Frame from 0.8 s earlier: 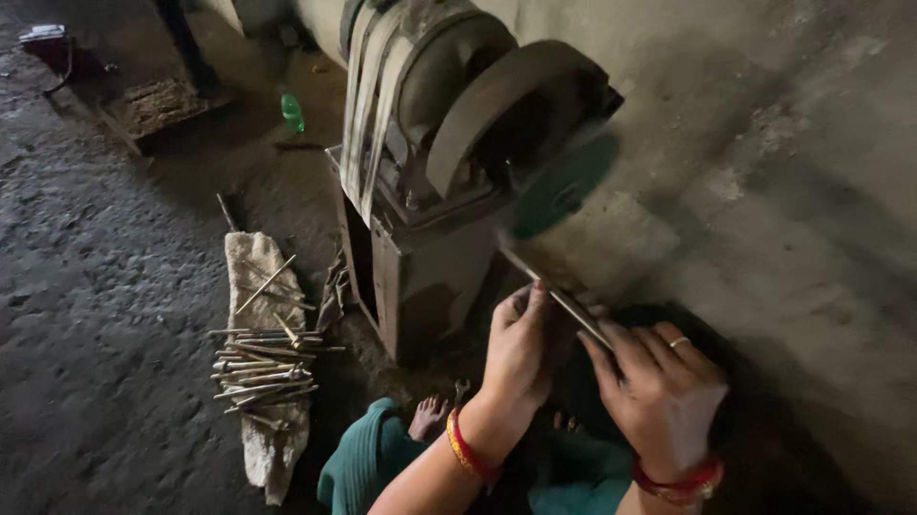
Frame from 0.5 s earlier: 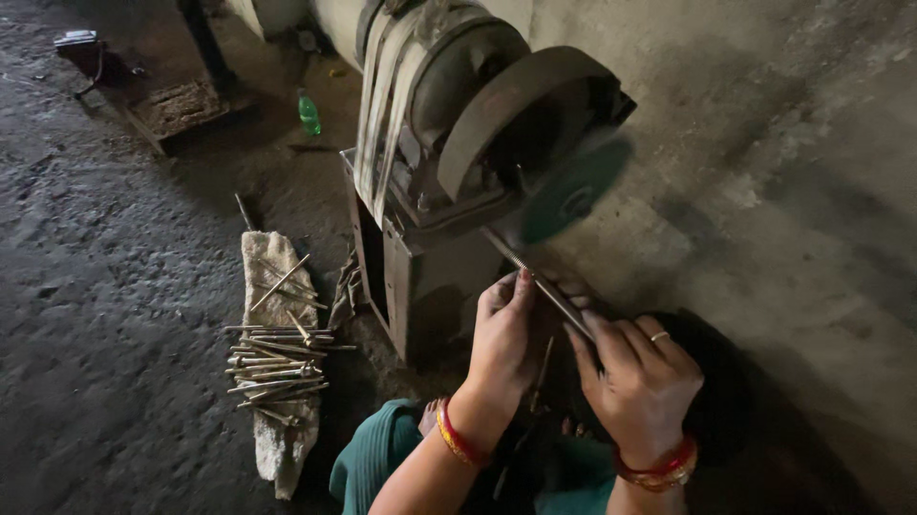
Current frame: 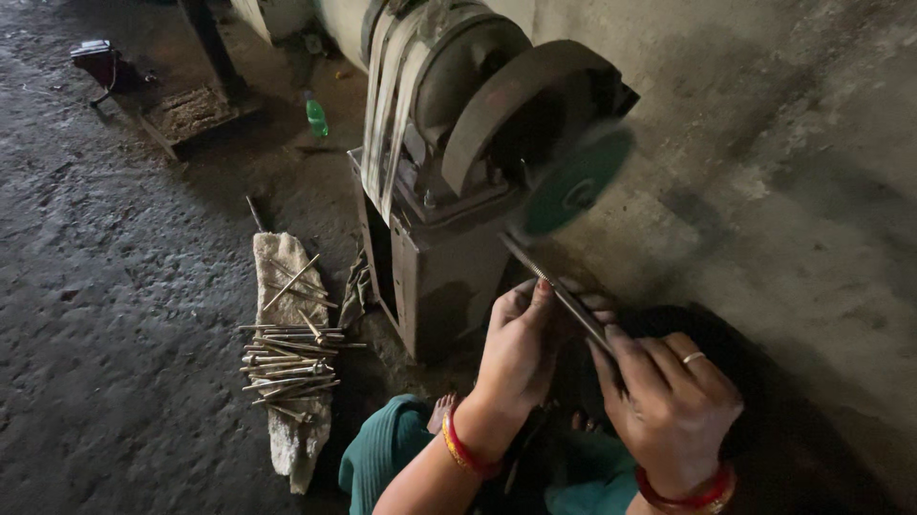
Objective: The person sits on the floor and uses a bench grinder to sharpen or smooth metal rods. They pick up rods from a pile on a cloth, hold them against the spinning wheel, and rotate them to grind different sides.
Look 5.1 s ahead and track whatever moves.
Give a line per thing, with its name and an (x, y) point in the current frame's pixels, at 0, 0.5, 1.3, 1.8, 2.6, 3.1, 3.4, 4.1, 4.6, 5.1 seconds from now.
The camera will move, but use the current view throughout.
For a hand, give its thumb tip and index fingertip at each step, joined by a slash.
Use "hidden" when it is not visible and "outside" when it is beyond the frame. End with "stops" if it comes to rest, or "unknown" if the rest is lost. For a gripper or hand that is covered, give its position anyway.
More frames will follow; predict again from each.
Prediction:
threaded metal rod: (562, 293) (566, 289) (566, 291) (558, 280) (549, 284) (555, 291) (539, 280) (553, 281) (561, 294) (554, 291)
left hand: (545, 278)/(578, 285) (553, 277)/(583, 280) (549, 272)/(582, 282) (541, 261)/(570, 272) (532, 258)/(560, 270) (534, 266)/(560, 279) (523, 257)/(550, 268) (537, 259)/(567, 270) (547, 268)/(572, 286) (535, 260)/(564, 275)
right hand: (600, 341)/(616, 328) (609, 335)/(617, 329) (603, 334)/(614, 324) (589, 331)/(608, 319) (579, 324)/(593, 314) (583, 334)/(600, 321) (569, 329)/(587, 314) (583, 336)/(605, 327) (586, 346)/(609, 337) (586, 338)/(600, 332)

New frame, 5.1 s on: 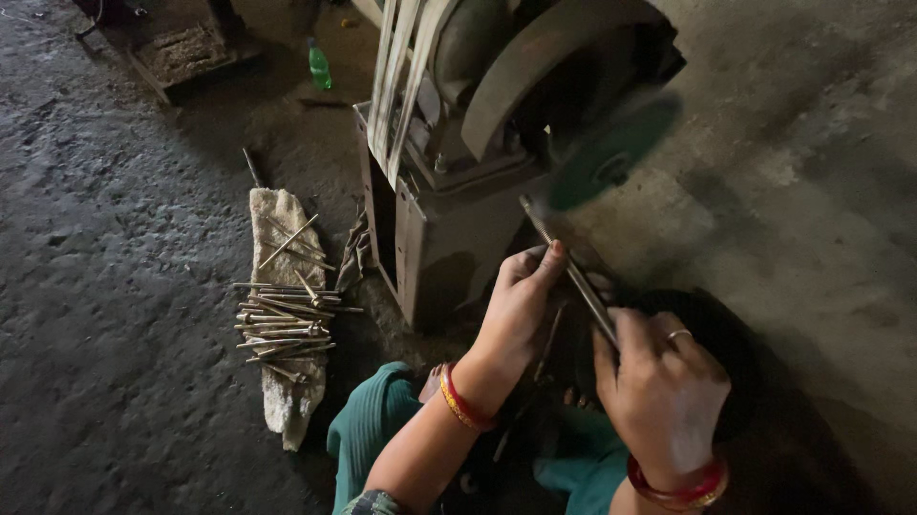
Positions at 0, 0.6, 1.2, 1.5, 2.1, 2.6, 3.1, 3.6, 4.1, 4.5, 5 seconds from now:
threaded metal rod: (573, 272) (576, 269) (590, 283) (585, 279) (592, 282) (589, 280) (591, 280) (589, 292) stops
left hand: (556, 239)/(585, 256) (560, 244)/(584, 258) (581, 253)/(600, 268) (573, 255)/(595, 267) (582, 258)/(599, 269) (579, 256)/(599, 268) (588, 258)/(604, 269) (589, 267)/(604, 272) (597, 275)/(605, 274) (583, 271)/(594, 293) (594, 274)/(602, 280)
right hand: (603, 323)/(618, 318) (602, 322)/(626, 310) (615, 341)/(636, 323) (615, 335)/(633, 325) (615, 329)/(639, 325) (612, 330)/(635, 328) (619, 333)/(634, 347) (617, 342)/(617, 364) (632, 354)/(654, 349) (619, 342)/(637, 339) (622, 338)/(640, 349)

